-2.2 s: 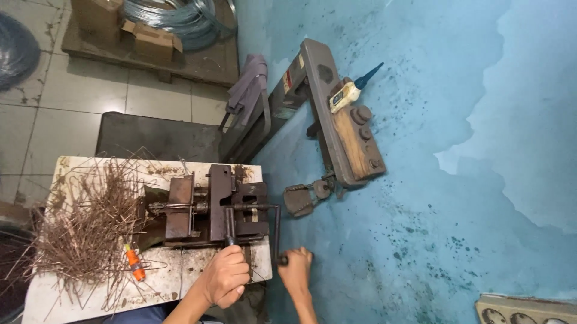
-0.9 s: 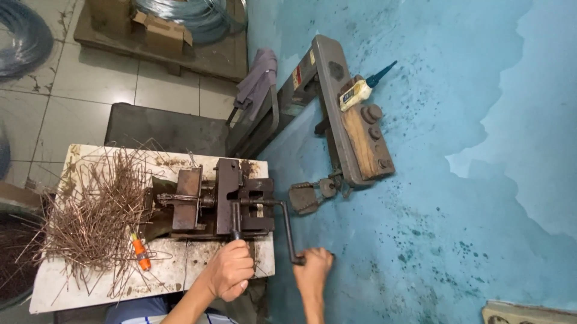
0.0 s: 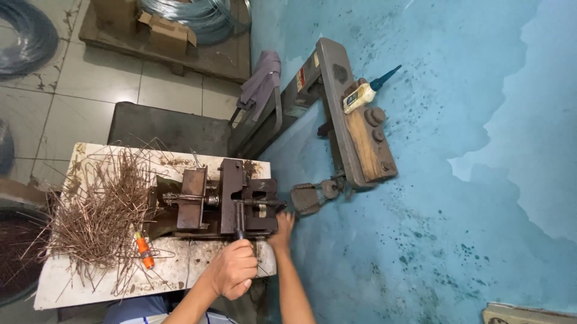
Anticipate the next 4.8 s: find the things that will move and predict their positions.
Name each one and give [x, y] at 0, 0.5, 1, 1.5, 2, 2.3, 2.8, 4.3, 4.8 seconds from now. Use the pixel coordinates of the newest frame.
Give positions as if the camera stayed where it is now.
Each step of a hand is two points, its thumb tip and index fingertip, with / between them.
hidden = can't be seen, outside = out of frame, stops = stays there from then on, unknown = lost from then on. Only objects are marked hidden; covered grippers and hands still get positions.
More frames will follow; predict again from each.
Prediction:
black metal crank handle with shaft: [279, 205] [292, 211] [289, 209] [288, 211] [283, 208] [282, 206] [276, 201] [276, 197] [282, 197]
hinged metal clamp lever with black grip: [239, 209] [240, 211] [239, 209] [254, 185] [239, 113] [238, 111] [232, 110] stops
left hand: [251, 280]/[244, 279] [254, 277]/[243, 280] [219, 242]/[238, 194] [240, 194]/[239, 180] [222, 116]/[222, 118] [222, 119]/[222, 123] [216, 176]/[206, 169] [210, 174]/[200, 167] [209, 174]/[199, 168]
right hand: [267, 225]/[273, 217] [320, 233]/[317, 249] [306, 241]/[307, 256] [291, 254]/[293, 259] [270, 244]/[272, 237] [296, 210]/[288, 208] [285, 189]/[279, 198] [284, 188]/[277, 195] [290, 190]/[284, 196]

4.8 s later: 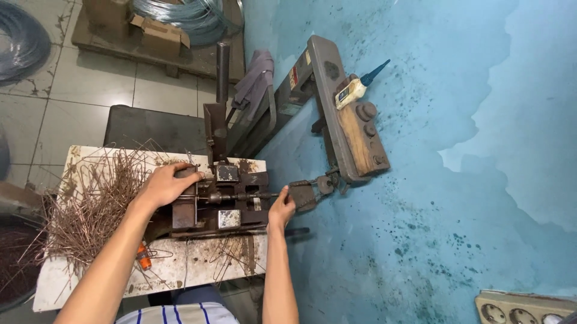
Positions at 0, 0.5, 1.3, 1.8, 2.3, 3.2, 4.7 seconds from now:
thin bent copper wire piece: hidden hidden hidden hidden hidden [127, 172] [204, 198]
left hand: [204, 174]/[194, 168] [203, 173]/[193, 168] [204, 173]/[192, 169] [173, 155]/[175, 160] [143, 209]/[137, 187] [135, 182]/[133, 166] [151, 213]/[156, 193]
right hand: [286, 188]/[280, 195] [294, 185]/[287, 193] [211, 201]/[214, 198] [214, 204]/[211, 193] [209, 196]/[214, 186] [210, 196]/[212, 191] [249, 199]/[243, 193]

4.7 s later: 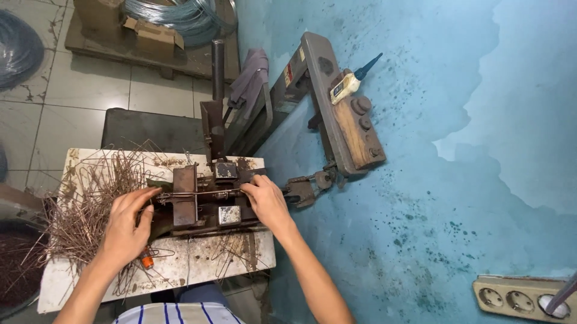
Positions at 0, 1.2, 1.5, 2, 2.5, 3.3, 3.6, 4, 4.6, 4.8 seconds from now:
left hand: [152, 208]/[157, 189] [180, 217]/[193, 194] [179, 218]/[194, 193] [184, 219]/[192, 196] [211, 212]/[196, 190] [201, 220]/[200, 181] [204, 219]/[201, 194] [205, 217]/[203, 194] stops
right hand: [249, 192]/[243, 186] [226, 200]/[210, 195] [221, 202]/[208, 200] [204, 207]/[209, 194] [195, 240]/[206, 230] [209, 210]/[205, 197] [216, 205]/[218, 189] [277, 184]/[291, 191] [276, 184]/[291, 190] [276, 184]/[287, 191]

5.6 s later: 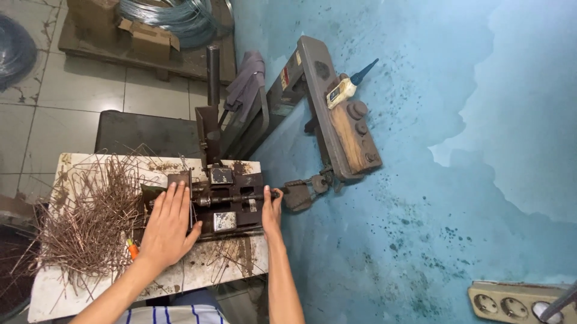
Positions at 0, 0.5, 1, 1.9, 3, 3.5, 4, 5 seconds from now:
left hand: [203, 222]/[189, 192] [204, 222]/[190, 190] [204, 224]/[189, 190] [200, 226]/[190, 190] [202, 223]/[191, 190] [205, 222]/[190, 190] [203, 226]/[191, 189] [208, 106]/[220, 124]

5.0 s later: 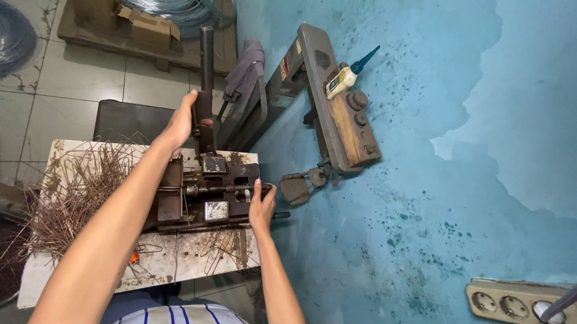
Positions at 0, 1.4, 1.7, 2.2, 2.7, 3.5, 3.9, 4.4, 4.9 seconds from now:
hinged metal clamp lever with black grip: [205, 99] [217, 193] stops
left hand: [197, 90]/[211, 110] [240, 282]/[259, 224] [243, 266]/[228, 263] [238, 262]/[227, 260] [232, 263]/[224, 261] stops
right hand: [261, 183]/[266, 188] [256, 183]/[273, 187] [255, 184]/[272, 188] [259, 226]/[263, 210] [251, 218]/[265, 194] [307, 166]/[308, 173] [269, 154]/[275, 137] [288, 244]/[282, 241] [291, 142]/[292, 131]

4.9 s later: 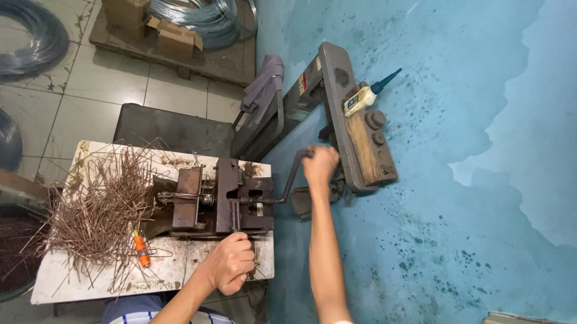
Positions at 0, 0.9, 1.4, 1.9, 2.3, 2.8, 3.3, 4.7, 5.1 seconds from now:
black metal crank handle with shaft: [287, 193] [287, 202] [282, 194] [283, 213] [289, 206] [288, 198] [279, 195] [287, 202] [286, 211]
left hand: [247, 273]/[239, 274] [247, 273]/[240, 274] [249, 273]/[239, 274] [247, 278]/[239, 277] [248, 276]/[239, 276] [248, 275]/[240, 275] [250, 274]/[240, 275] [243, 248]/[245, 221] [216, 242]/[226, 199]
right hand: [308, 158]/[310, 147] [325, 212]/[326, 217] [289, 164]/[294, 146] [287, 266]/[287, 261] [323, 222]/[320, 228] [323, 172]/[322, 178] [289, 172]/[282, 160] [317, 185]/[319, 197] [297, 249]/[305, 256]

